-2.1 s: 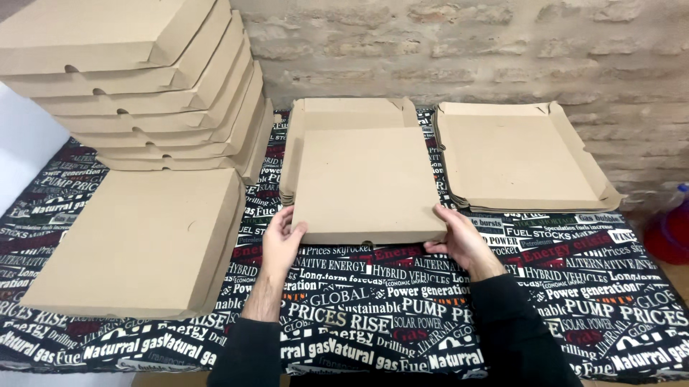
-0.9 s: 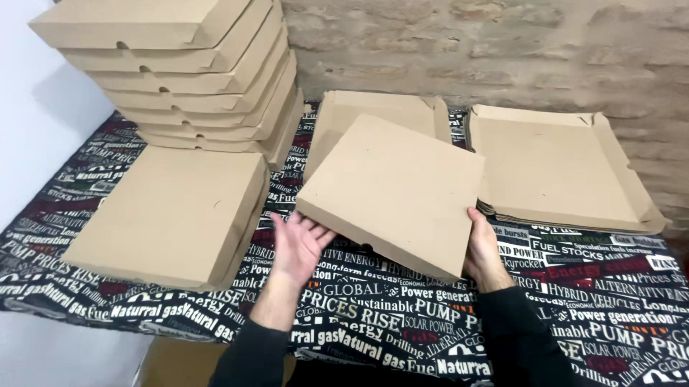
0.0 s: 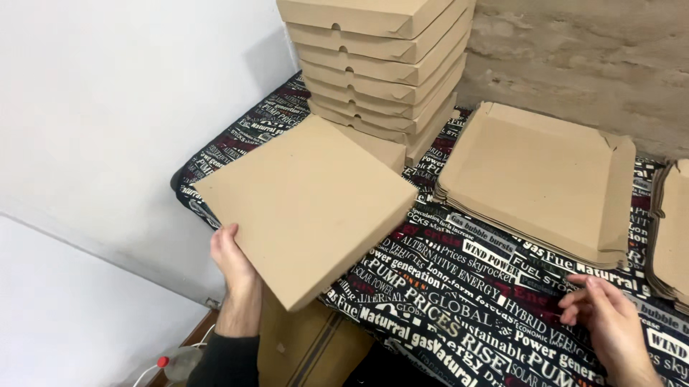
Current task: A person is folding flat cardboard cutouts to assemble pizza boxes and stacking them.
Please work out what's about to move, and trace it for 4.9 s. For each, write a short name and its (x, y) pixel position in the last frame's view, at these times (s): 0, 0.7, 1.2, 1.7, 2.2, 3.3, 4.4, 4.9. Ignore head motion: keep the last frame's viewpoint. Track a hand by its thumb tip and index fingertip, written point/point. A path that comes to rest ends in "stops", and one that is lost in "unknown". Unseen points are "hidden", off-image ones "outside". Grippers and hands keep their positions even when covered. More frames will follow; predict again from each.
closed cardboard pizza box: (307, 204) (317, 168) (317, 160) stops
cardboard pizza box base: (538, 177) (538, 177) (538, 177) (538, 177) (543, 165) (607, 230) (604, 222) (628, 239)
left hand: (233, 228)/(232, 228) (256, 189)/(242, 197) (328, 192)/(293, 168) (498, 225)/(501, 213) (500, 206)/(501, 207) (521, 278)/(515, 272) (496, 247)/(490, 244) (494, 238)/(484, 208)
right hand: (589, 279)/(567, 279) (579, 283)/(562, 282) (574, 282)/(561, 282) (602, 280)/(595, 280) (615, 281)/(607, 282) (571, 288)/(571, 257) (653, 293)/outside (616, 286)/(618, 276)

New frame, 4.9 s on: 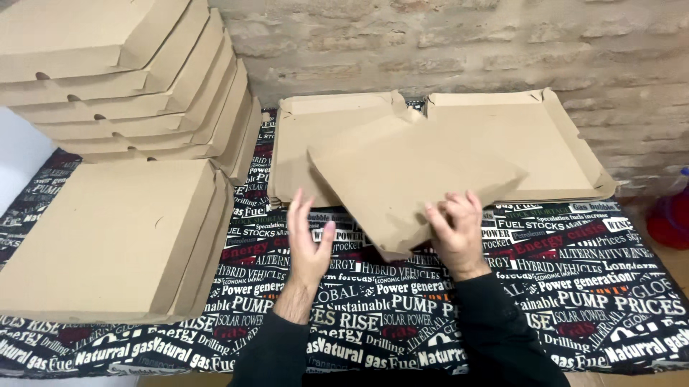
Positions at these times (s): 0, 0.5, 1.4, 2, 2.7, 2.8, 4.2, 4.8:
cardboard pizza box base: (409, 177) (411, 177) (399, 172) (426, 232) (415, 173) (423, 181) (344, 169) (340, 164)
left hand: (330, 221)/(312, 198) (354, 232)/(351, 225) (330, 219)/(322, 218) (291, 219)/(301, 223) (319, 230)/(311, 200) (344, 236)/(339, 217) (377, 263)/(357, 274) (370, 257)/(351, 270)
right hand: (429, 210)/(424, 204) (409, 222)/(394, 214) (449, 201)/(489, 183) (472, 205)/(504, 190) (432, 210)/(431, 202) (420, 215)/(411, 207) (334, 219)/(325, 201) (467, 196)/(469, 183)

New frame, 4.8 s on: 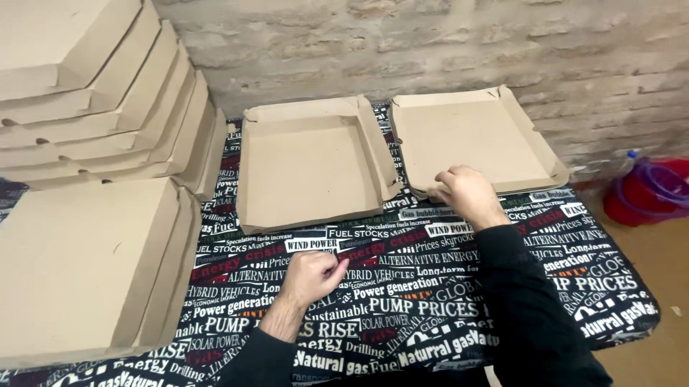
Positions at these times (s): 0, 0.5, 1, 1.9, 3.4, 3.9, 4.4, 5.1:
cardboard pizza box lid: (474, 142) (472, 141) (475, 130) (494, 184) (507, 181) (494, 184) stops
left hand: (346, 263)/(328, 278) (344, 260)/(326, 275) (343, 259)/(326, 276) (427, 229)/(426, 227) (427, 253)/(423, 220) (409, 226)/(406, 222) (409, 228)/(408, 228) (428, 233)/(419, 223)
right hand: (436, 194)/(438, 181) (444, 194)/(448, 193) (471, 165)/(473, 163) (454, 230)/(471, 227) (474, 228)/(462, 219) (459, 234)/(463, 205) (461, 232)/(470, 203) (461, 236)/(465, 215)

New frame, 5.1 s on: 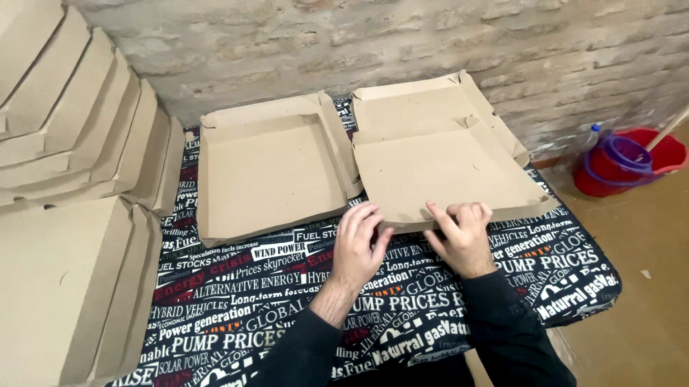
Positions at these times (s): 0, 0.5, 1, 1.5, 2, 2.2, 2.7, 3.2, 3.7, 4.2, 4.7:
cardboard pizza box lid: (444, 175) (447, 166) (439, 191) (435, 188) (429, 178) (429, 177) (432, 175) (426, 172) (432, 181) (454, 177) (453, 174)
left hand: (392, 228)/(383, 219) (367, 221)/(361, 218) (353, 216)/(339, 184) (370, 233)/(334, 172) (382, 232)/(374, 230) (379, 234)/(375, 232) (386, 226)/(388, 217) (366, 219)/(355, 215) (348, 213)/(331, 186) (399, 229)/(396, 213) (402, 224)/(398, 217)
right hand: (429, 227)/(430, 205) (494, 200)/(558, 179) (502, 195)/(535, 186) (470, 212)/(481, 207) (442, 216)/(437, 201) (443, 216)/(438, 201) (437, 220)/(433, 209) (489, 198)/(558, 181) (494, 198)/(528, 187) (446, 221)/(441, 204) (444, 221)/(443, 212)

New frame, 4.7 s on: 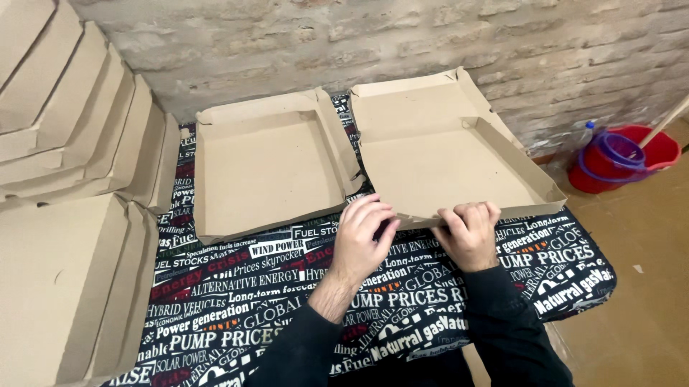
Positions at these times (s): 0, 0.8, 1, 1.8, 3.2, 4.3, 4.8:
cardboard pizza box base: (268, 172) (268, 172) (268, 172) (263, 174) (242, 213) (251, 232) hidden
cardboard pizza box lid: (450, 172) (444, 172) (449, 176) (443, 41) (260, 145) (273, 165) (277, 171)
left hand: (399, 222)/(395, 215) (408, 225)/(397, 217) (416, 231)/(405, 227) (230, 237)/(211, 220) (228, 242)/(194, 217) (224, 244)/(188, 220) (239, 245)/(226, 216)
right hand: (441, 219)/(440, 210) (470, 222)/(471, 224) (490, 217)/(461, 203) (459, 91)/(469, 79) (265, 189)/(245, 170) (285, 219)/(267, 204) (308, 188)/(312, 172)

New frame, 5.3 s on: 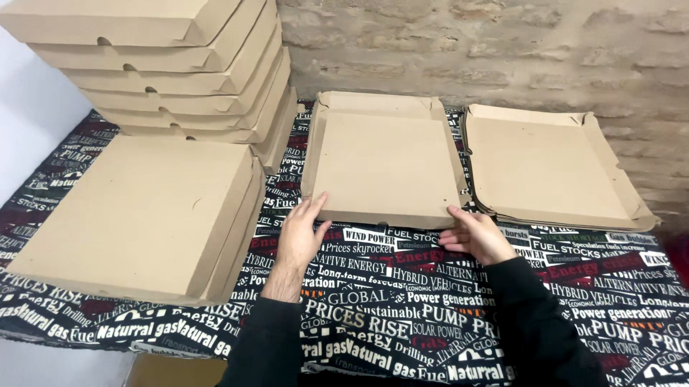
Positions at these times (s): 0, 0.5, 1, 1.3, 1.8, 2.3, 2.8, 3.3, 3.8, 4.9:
cardboard pizza box lid: (385, 170) (385, 175) (388, 180) (408, 195) (404, 179) (214, 231) (143, 202) (125, 206) stops
cardboard pizza box base: (381, 105) (381, 105) (381, 105) (381, 105) (381, 105) (381, 105) (381, 105) (381, 105) (390, 149) (463, 189)
left hand: (329, 223)/(326, 193) (317, 205)/(314, 196) (311, 213)/(306, 200) (315, 209)/(311, 201) (364, 218)/(343, 210) (91, 290)/(100, 281) (59, 266)/(48, 275) (356, 236)/(355, 217) (383, 198)/(383, 199) (387, 244)/(384, 243)
right hand: (447, 204)/(449, 222) (449, 210)/(445, 225) (464, 204)/(451, 208) (473, 206)/(467, 205) (475, 204)/(465, 202) (470, 208)/(464, 207) (462, 214)/(459, 216) (455, 217)/(453, 217) (480, 209)/(479, 210) (434, 225)/(427, 213)

